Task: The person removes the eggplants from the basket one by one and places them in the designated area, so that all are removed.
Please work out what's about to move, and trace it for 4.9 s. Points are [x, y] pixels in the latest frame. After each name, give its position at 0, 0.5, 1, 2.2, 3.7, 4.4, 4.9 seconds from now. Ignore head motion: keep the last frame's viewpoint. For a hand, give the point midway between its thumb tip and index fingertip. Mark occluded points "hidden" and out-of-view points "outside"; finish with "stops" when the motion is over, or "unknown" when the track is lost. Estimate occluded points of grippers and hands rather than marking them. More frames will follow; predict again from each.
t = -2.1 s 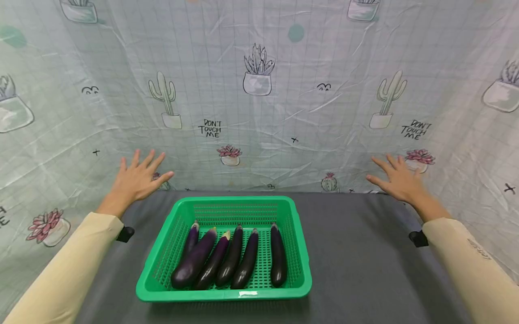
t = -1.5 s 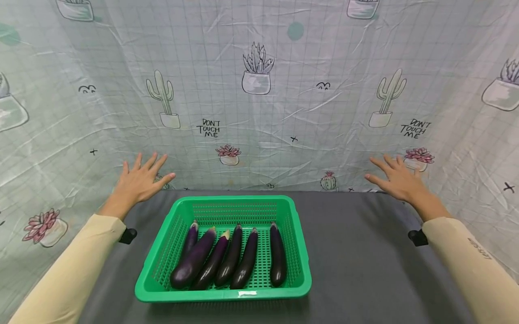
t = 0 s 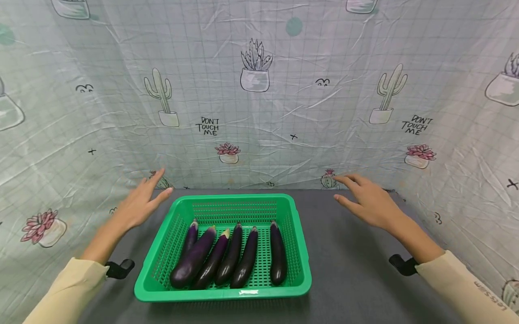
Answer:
left hand: [165, 179] [162, 186] [168, 193] [175, 198] stops
right hand: [333, 187] [293, 208] [254, 217] [199, 231] [186, 245] [185, 246] [185, 239]

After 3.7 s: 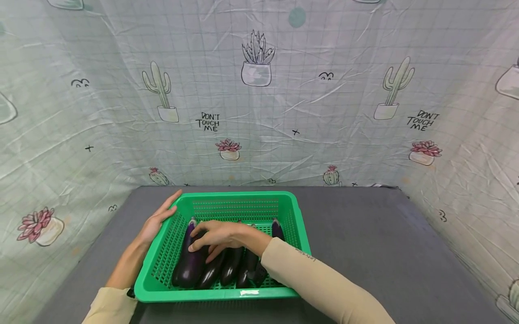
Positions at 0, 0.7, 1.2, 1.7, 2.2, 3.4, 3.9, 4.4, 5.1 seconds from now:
thick purple eggplant with green stem: [195, 258] [194, 257] [195, 250] [196, 244] [197, 241] [209, 225] [228, 218] [250, 214] [281, 208]
right hand: [187, 244] [185, 246] [186, 239] [186, 235] [186, 234] [199, 216] [219, 208] [241, 205] [276, 201]

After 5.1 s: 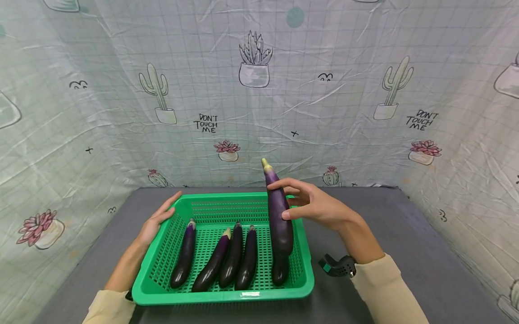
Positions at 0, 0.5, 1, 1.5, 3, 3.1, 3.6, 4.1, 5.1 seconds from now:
thick purple eggplant with green stem: [279, 211] [299, 208] [312, 205] [317, 204] [331, 210] [331, 212] [330, 217] [330, 219] [329, 222]
right hand: [273, 203] [294, 200] [306, 197] [311, 197] [324, 202] [324, 203] [323, 207] stops

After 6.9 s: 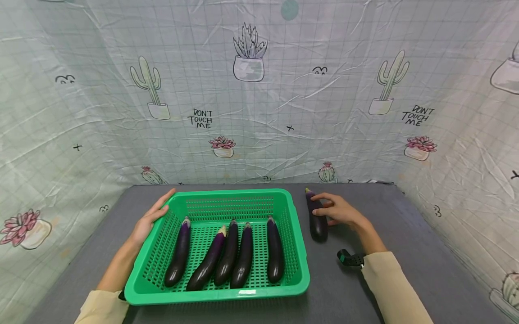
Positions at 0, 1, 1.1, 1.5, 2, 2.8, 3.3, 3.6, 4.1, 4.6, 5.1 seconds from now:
right hand: [311, 205] [314, 205] [315, 205] [317, 201] [316, 193] [296, 184] [257, 182] [234, 184] [205, 193] [188, 203] [179, 215]

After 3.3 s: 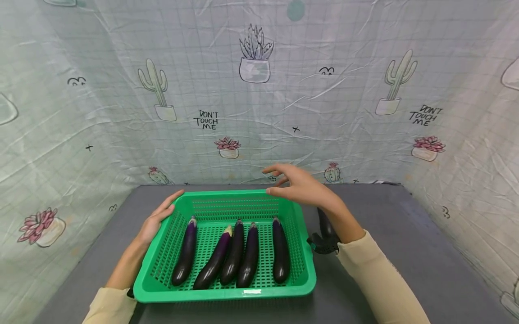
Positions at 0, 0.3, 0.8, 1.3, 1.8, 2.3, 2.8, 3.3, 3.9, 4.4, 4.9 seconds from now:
right hand: [262, 182] [240, 184] [212, 194] [195, 203] [186, 215] [182, 227] [182, 234] [182, 242] [179, 246] [175, 250] [174, 250]

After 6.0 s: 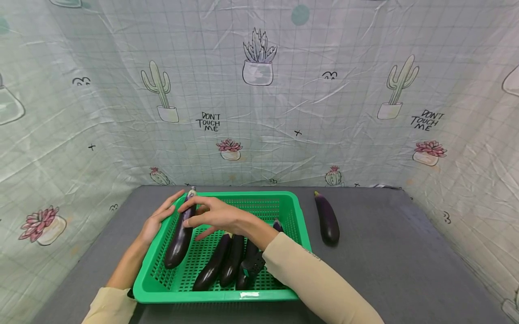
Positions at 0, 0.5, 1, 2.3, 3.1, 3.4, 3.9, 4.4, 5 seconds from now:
slender dark purple eggplant: [182, 230] [182, 226] [181, 226] [230, 204] [276, 194] [291, 196] [307, 196] [318, 196] [333, 195]
right hand: [179, 218] [179, 213] [175, 215] [225, 194] [272, 185] [287, 186] [303, 188] [314, 188] [325, 187]

